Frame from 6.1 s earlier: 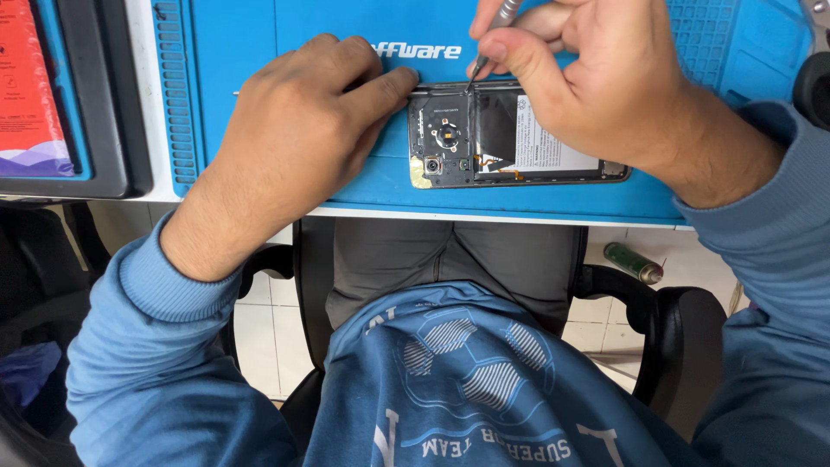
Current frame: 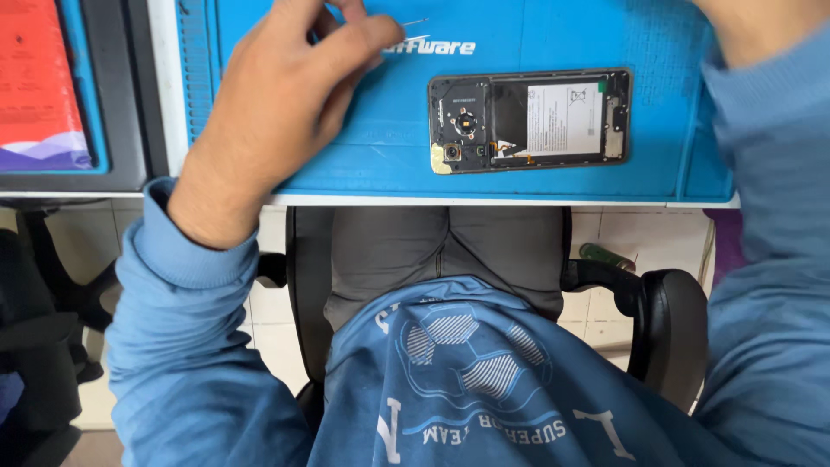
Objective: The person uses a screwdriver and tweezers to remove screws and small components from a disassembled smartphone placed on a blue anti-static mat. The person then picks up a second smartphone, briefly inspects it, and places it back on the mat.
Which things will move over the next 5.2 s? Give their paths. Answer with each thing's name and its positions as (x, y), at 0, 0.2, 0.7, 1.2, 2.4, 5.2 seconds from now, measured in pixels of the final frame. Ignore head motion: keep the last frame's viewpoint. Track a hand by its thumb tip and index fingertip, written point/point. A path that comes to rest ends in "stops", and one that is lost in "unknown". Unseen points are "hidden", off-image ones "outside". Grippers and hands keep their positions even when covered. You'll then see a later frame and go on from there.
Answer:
silver screwdriver with red cap: hidden hidden (494, 33) (476, 28) (465, 30) (584, 347)
long metal tweezers: (348, 35) (343, 48) (322, 78) (322, 87) (266, 85) hidden
left hand: (359, 66)/(383, 45) (351, 72)/(403, 42) (368, 75)/(378, 54) (374, 97)/(390, 72) (337, 31)/(343, 14) (360, 171)/(365, 153)

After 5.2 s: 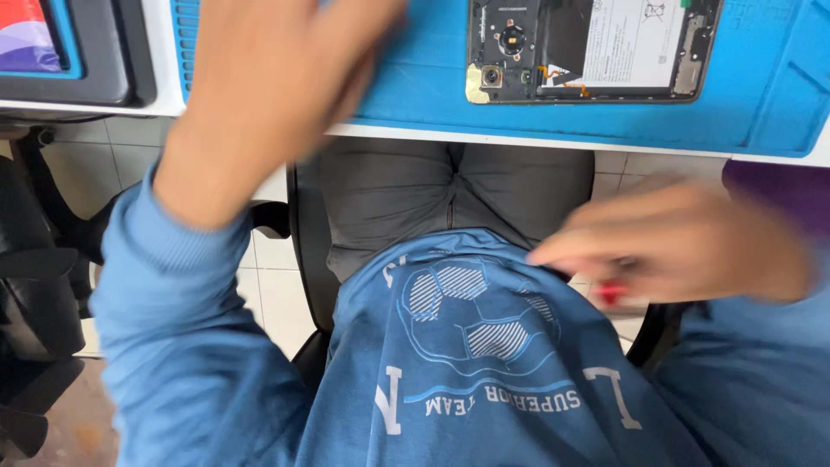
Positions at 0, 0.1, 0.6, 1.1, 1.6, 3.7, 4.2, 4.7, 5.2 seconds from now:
silver screwdriver with red cap: (612, 285) (533, 239) (543, 226) (600, 153) (625, 213) outside outside outside outside
left hand: (372, 53)/(380, 25) (400, 201)/(402, 169) (402, 162)/(409, 168) (435, 140)/(443, 131) (371, 212)/(354, 189) outside outside outside outside
right hand: (580, 287)/(542, 276) (542, 240)/(518, 229) (525, 241)/(517, 215) (574, 179)/(566, 168) (596, 199)/(605, 186) outside outside outside outside

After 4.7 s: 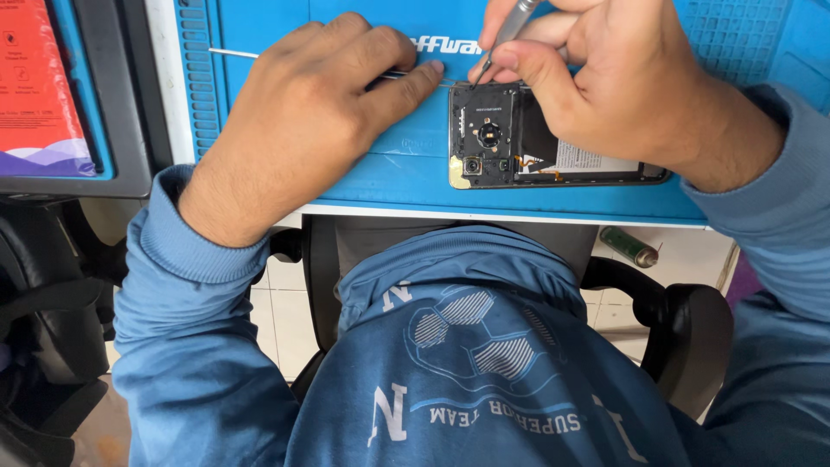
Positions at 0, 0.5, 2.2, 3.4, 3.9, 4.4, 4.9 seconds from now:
silver screwdriver with red cap: (511, 27) (504, 24) (489, 71) (494, 52) (497, 48) (483, 73) (513, 4)
long metal tweezers: (337, 69) (338, 70) hidden (318, 63) (320, 69) (322, 74) (339, 87)
left hand: (398, 99)/(425, 72) (390, 103)/(423, 74) outside (390, 116)/(419, 72) (392, 113)/(417, 72) (401, 116)/(419, 75) (397, 124)/(423, 86)
right hand: (516, 46)/(514, 29) (509, 35)/(499, 31) (483, 89)/(497, 46) (489, 70)/(503, 13) (528, 29)/outside (482, 93)/(507, 47) (485, 58)/outside

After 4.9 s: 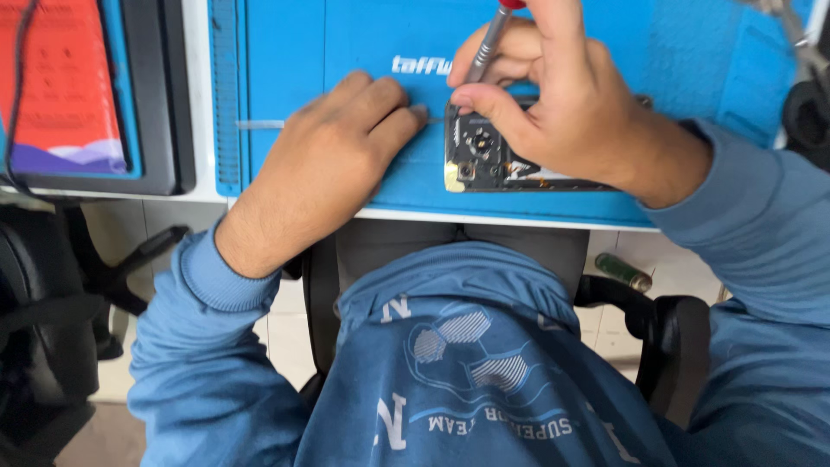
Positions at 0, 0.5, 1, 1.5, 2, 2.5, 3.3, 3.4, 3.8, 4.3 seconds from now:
silver screwdriver with red cap: (486, 52) (507, 22) (491, 55) (449, 97) (466, 91) (483, 84) (478, 89) (475, 85) (472, 93) (486, 41)
long metal tweezers: (342, 122) (349, 114) (349, 115) (308, 15) hidden hidden (334, 118) (336, 116) (334, 115) (348, 129)
left hand: (394, 148)/(416, 117) (402, 122)/(409, 104) (406, 114)/(407, 98) (354, 17)/outside unknown
right hand: (467, 94)/outside (483, 64)/outside (476, 87)/outside (439, 125)/(424, 109) (445, 118)/(428, 96) (458, 101)/(470, 66) (473, 103)/(483, 70) (480, 85)/(471, 53) (469, 102)/(471, 68) (457, 89)/outside

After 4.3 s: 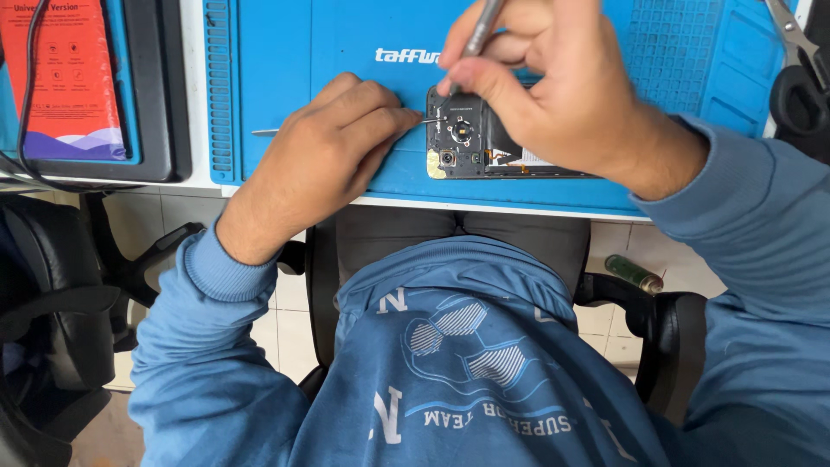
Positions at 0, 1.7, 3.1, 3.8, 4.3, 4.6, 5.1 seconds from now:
silver screwdriver with red cap: (479, 38) hidden (474, 87) (486, 72) (487, 71) (487, 75) (458, 147)
long metal tweezers: (348, 126) hidden (346, 131) (345, 130) (348, 129) (346, 127) (325, 47)
right hand: (453, 85)/outside (451, 127)/(443, 107) (459, 116)/(474, 38) (474, 95)/outside (479, 92)/outside (481, 104)/(502, 8) (455, 159)/(433, 165)

